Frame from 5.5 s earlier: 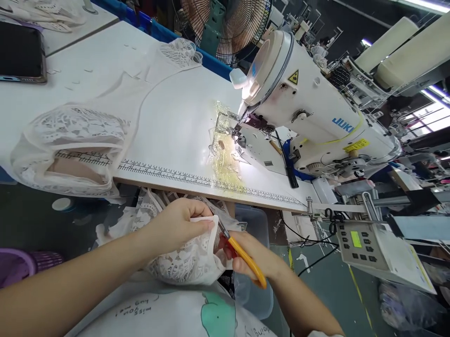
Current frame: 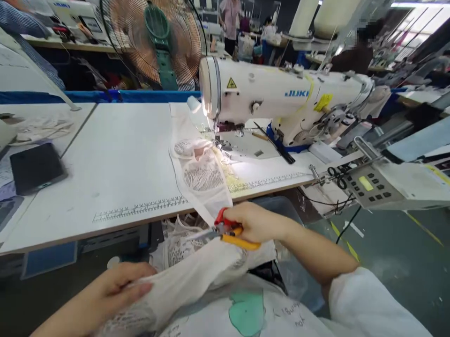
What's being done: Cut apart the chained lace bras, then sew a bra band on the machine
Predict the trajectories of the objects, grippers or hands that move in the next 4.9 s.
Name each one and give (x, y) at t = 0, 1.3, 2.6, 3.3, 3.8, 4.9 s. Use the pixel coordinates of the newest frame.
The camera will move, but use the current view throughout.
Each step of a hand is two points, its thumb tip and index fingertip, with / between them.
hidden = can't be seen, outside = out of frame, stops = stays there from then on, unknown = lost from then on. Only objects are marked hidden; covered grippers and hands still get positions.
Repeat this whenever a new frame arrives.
scissors with orange and red handles: (224, 232) (211, 219) (244, 230) (224, 250) (236, 227) (259, 225)
white lace bra: (197, 276) (223, 252) (207, 256) (202, 262) (210, 258) (218, 255)
right hand: (232, 239)/(231, 238) (220, 232)/(229, 220) (228, 253)/(240, 233) (219, 276)/(236, 259) (222, 249)/(238, 241) (252, 227)/(251, 229)

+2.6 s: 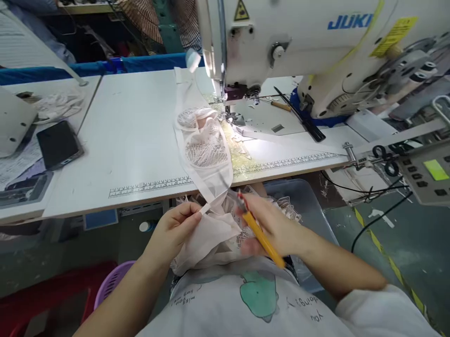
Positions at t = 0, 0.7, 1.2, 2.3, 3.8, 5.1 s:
scissors with orange and red handles: (249, 219) (228, 234) (241, 213) (268, 213) (252, 212) (240, 224)
white lace bra: (210, 239) (203, 246) (211, 243) (222, 239) (225, 255) (198, 253)
left hand: (202, 213)/(203, 220) (202, 217)/(198, 225) (200, 220)/(200, 217) (205, 231)/(212, 235) (222, 225)/(225, 199) (213, 221)/(205, 229)
right hand: (229, 242)/(244, 221) (221, 260)/(240, 245) (224, 236)/(243, 227) (260, 213)/(258, 215) (227, 227)/(236, 215) (237, 252)/(250, 237)

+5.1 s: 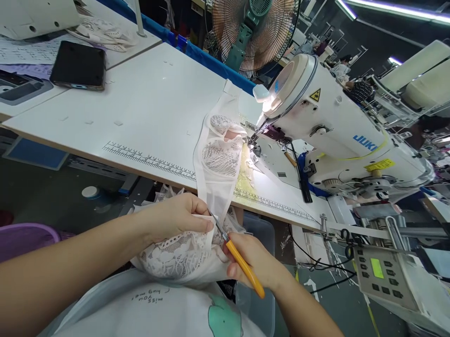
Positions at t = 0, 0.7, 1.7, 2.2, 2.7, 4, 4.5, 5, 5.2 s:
scissors with orange and red handles: (229, 243) (229, 242) (186, 267) (188, 264) (274, 250) hidden (252, 238) (177, 273) (185, 264)
white lace bra: (184, 255) (181, 255) (154, 261) (162, 246) (195, 250) hidden hidden hidden hidden
white lace bra: (220, 150) (220, 150) (220, 150) (220, 150) (220, 150) hidden (181, 231) (172, 209) (155, 243)
left hand: (215, 229)/(201, 233) (214, 230)/(198, 233) (176, 218)/(169, 229) unknown
right hand: (223, 271)/(230, 260) (217, 255)/(232, 260) (189, 271)/(189, 262) (184, 294)/(191, 289) (272, 258)/(279, 264) unknown

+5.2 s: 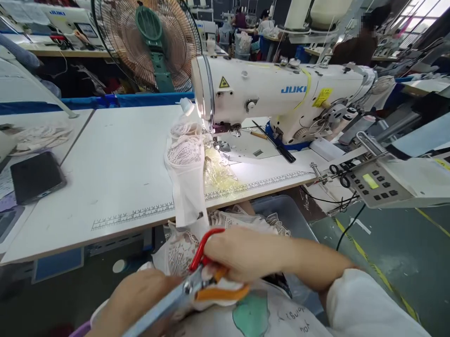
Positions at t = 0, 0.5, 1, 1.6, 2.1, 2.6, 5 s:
scissors with orange and red handles: (197, 283) (187, 245) (193, 222) (190, 222) (187, 231) (228, 255) (246, 251)
white lace bra: (169, 281) (207, 269) (220, 257) (223, 254) (222, 260) (194, 269) (217, 264)
left hand: (178, 290)/(187, 294) (175, 266)/(179, 258) (200, 249)/(198, 246) (206, 241)/(201, 241) (199, 242)/(198, 251) (186, 244)/(191, 248) (181, 252)/(194, 245)
right hand: (211, 275)/(212, 271) (205, 252)/(211, 241) (206, 237)/(212, 227) (209, 233)/(211, 227) (207, 235)/(210, 226) (228, 283)/(244, 262) (253, 258)/(263, 251)

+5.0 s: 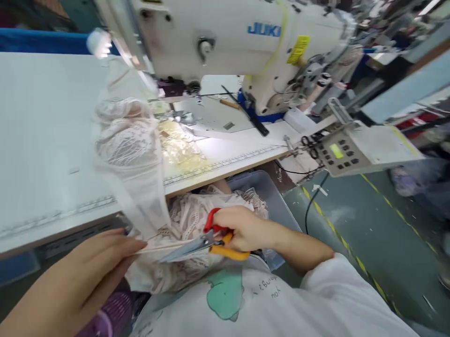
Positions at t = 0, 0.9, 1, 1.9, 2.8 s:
scissors with orange and red handles: (210, 242) (221, 202) (223, 203) (216, 231) (214, 252)
white lace bra: (176, 262) (195, 263) (195, 263) (173, 267) (158, 279)
left hand: (126, 258)/(147, 246) (195, 228)/(200, 209) (197, 226)/(199, 212) (186, 225)/(165, 242) (175, 229)/(160, 245)
right hand: (218, 246)/(228, 239) (201, 226)/(205, 218) (201, 227)/(204, 219) (218, 262)/(228, 239) (200, 266)/(211, 258)

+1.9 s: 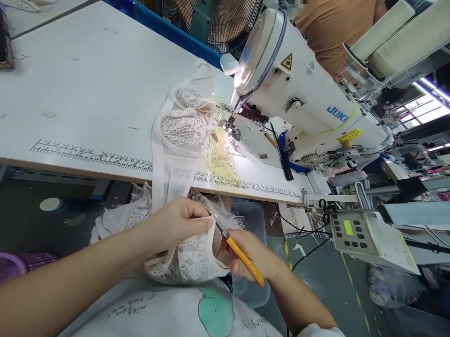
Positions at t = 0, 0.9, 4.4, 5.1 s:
scissors with orange and red handles: (231, 242) (222, 262) (184, 240) (168, 199)
white lace bra: (188, 257) (177, 262) hidden hidden
white lace bra: (183, 126) (183, 126) (150, 275) (184, 244)
right hand: (234, 274)/(232, 256) (207, 270)/(215, 267) (188, 249)/(194, 246) (179, 219)/(192, 214)

